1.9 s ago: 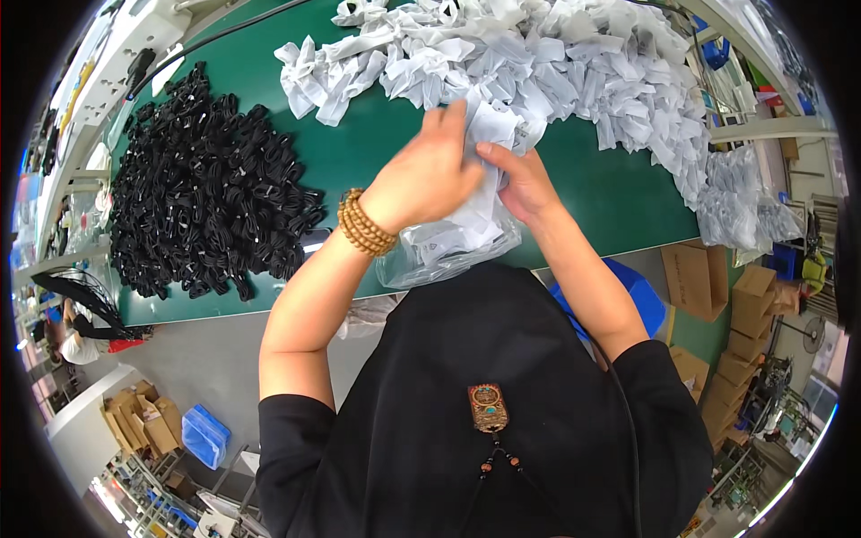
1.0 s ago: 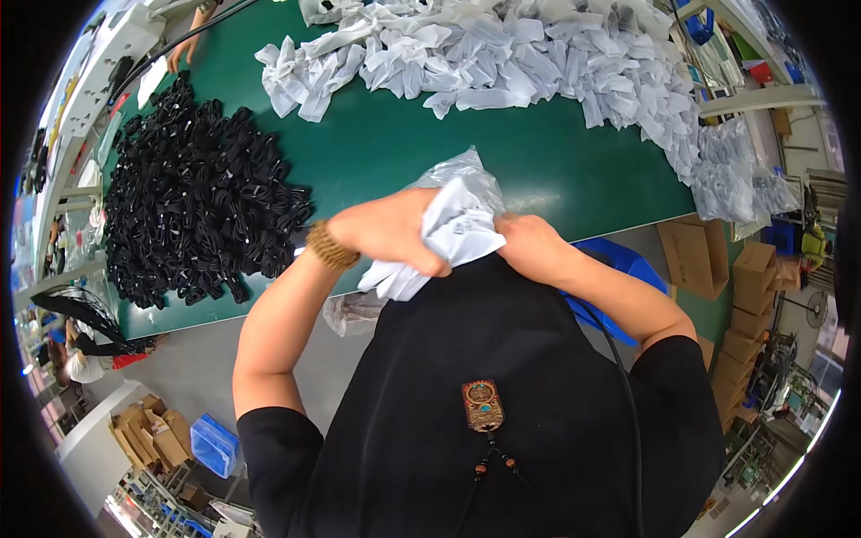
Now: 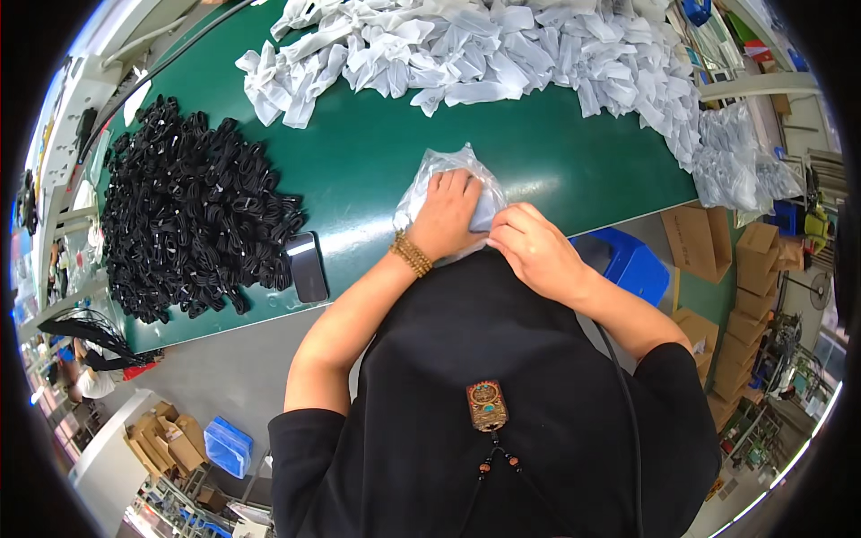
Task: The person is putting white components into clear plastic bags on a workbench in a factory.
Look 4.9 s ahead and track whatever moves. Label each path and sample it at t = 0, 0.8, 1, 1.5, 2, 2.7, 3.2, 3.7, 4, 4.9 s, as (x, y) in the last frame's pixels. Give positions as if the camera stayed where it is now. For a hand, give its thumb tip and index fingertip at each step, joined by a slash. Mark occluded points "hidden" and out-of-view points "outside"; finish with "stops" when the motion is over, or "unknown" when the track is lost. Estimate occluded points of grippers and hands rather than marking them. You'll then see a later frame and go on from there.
bunch of white sleeves: hidden (465, 126) (434, 121) (447, 120) (429, 138) (440, 134) (435, 131) (458, 89) (483, 81) (489, 150)
single white sleeve: hidden hidden hidden (320, 131) (315, 148) (316, 161) stops
left hand: (482, 227)/(473, 182) (317, 120)/(291, 101) (332, 110)/(324, 90) (350, 193)/(341, 166) (345, 189)/(322, 169) (352, 172)/(324, 165) (399, 130)/(384, 122) (446, 89)/(426, 59) (469, 93)/(448, 61) (426, 182)/(414, 182)
right hand: (497, 243)/(499, 238) (484, 127)/(478, 118) (457, 119)/(441, 109) (437, 126)/(439, 112) (415, 134)/(413, 134) (427, 135)/(425, 132) (425, 120)/(422, 120) (437, 92)/(432, 72) (474, 92)/(450, 86) (466, 182)/(460, 136)

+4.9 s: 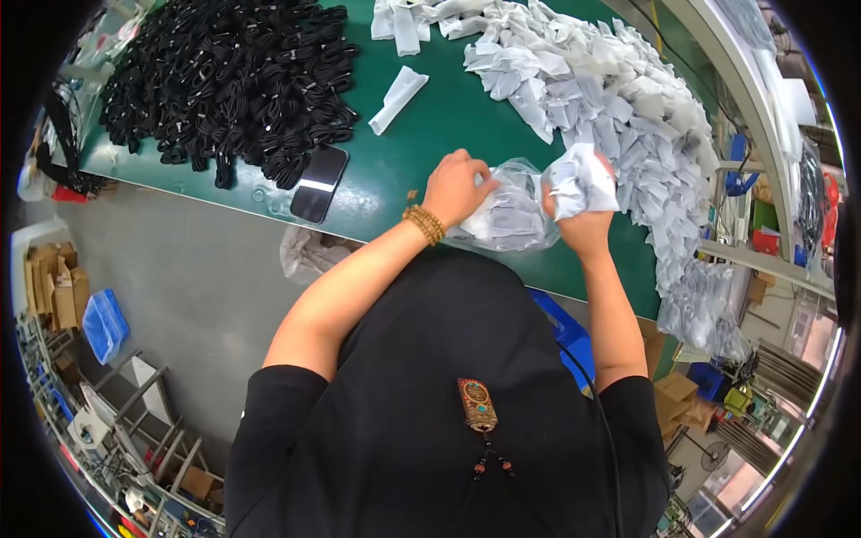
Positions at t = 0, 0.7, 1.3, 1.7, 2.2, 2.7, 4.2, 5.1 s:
clear plastic bag: (509, 208) (499, 209) (488, 213) (488, 213) (488, 213) (488, 213) (506, 210) (491, 221)
single white sleeve: (398, 100) (398, 100) (399, 92) (399, 101) (414, 131) hidden hidden hidden
bunch of white sleeves: hidden hidden hidden (490, 72) (503, 76) (521, 99) hidden hidden
left hand: (493, 176)/(479, 170) (498, 163)/(488, 168) (411, 114)/(388, 96) (397, 121)/(387, 106) (418, 122)/(417, 122) (521, 123)/(499, 78) (513, 251)/(547, 189) (483, 69)/(472, 51)
right hand: (543, 195)/(568, 158) (478, 218)/(460, 187) (499, 137)/(484, 123) (497, 84)/(491, 70) (501, 98)/(502, 71) (512, 110)/(501, 90) (543, 269)/(543, 261) (510, 148)/(537, 131)

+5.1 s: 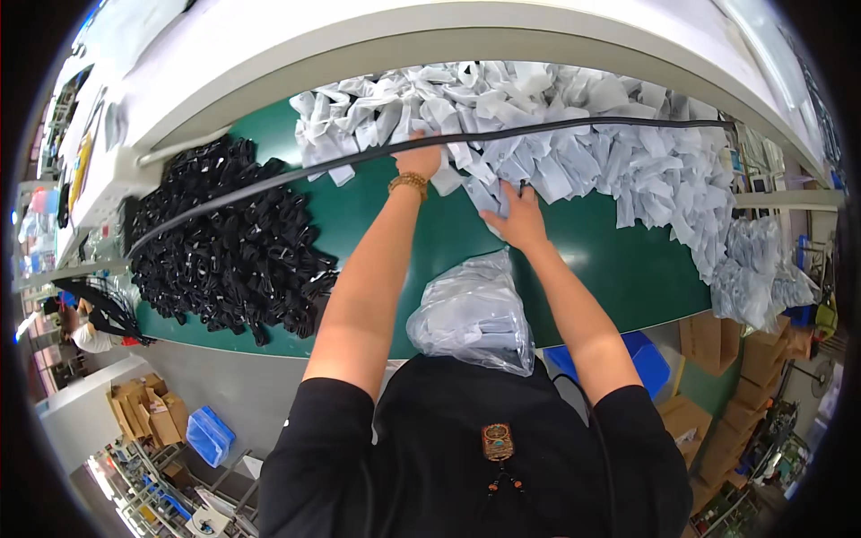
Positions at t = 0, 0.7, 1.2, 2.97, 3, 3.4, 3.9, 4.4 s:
bunch of white sleeves: (484, 196) (495, 201) (466, 204) hidden hidden hidden hidden hidden
left hand: (432, 141)/(414, 127) (428, 196)/(409, 182) (454, 202)/(446, 192) (404, 367)/(402, 369) (403, 368)/(401, 369) (403, 396)/(408, 384) (439, 164)/(418, 145) (418, 210)/(405, 189)
right hand: (488, 215)/(511, 182) (498, 223)/(507, 208) (463, 207)/(463, 194) (513, 356)/(495, 304) (522, 361)/(510, 313) (523, 340)/(526, 320) (465, 203)/(463, 174) (465, 212)/(472, 183)

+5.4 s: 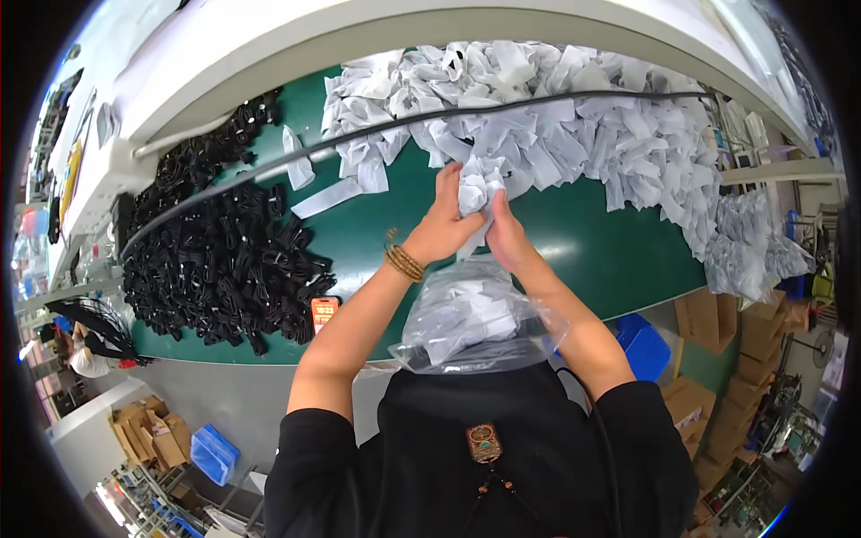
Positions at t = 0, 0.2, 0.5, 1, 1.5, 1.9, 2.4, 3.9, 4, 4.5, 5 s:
clear plastic bag: (474, 320) (474, 320) (474, 320) (479, 308) (486, 311) (486, 317) (486, 317) (474, 294) stops
bunch of white sleeves: (479, 191) (472, 198) (420, 249) hidden hidden hidden hidden hidden hidden hidden hidden
bunch of white sleeves: hidden hidden hidden hidden hidden (491, 195) (400, 142) (536, 363) (487, 354) hidden hidden
left hand: (487, 217)/(470, 173) (496, 225)/(468, 165) (462, 314)/(464, 223) (502, 341)/(508, 289) (498, 345)/(495, 289) (329, 210)/(335, 192) (381, 207)/(369, 192) (420, 358)/(431, 342) (415, 360)/(425, 348) (406, 372)/(412, 366) (388, 346)/(384, 344)
right hand: (496, 190)/(475, 171) (538, 190)/(467, 170) (538, 391)/(533, 336) (536, 384)/(537, 380) (537, 291)/(527, 278) (497, 206)/(499, 191) (412, 147)/(408, 140) (559, 395)/(518, 333) (523, 373)/(472, 330) (446, 342)/(410, 299) (560, 324)/(554, 315)

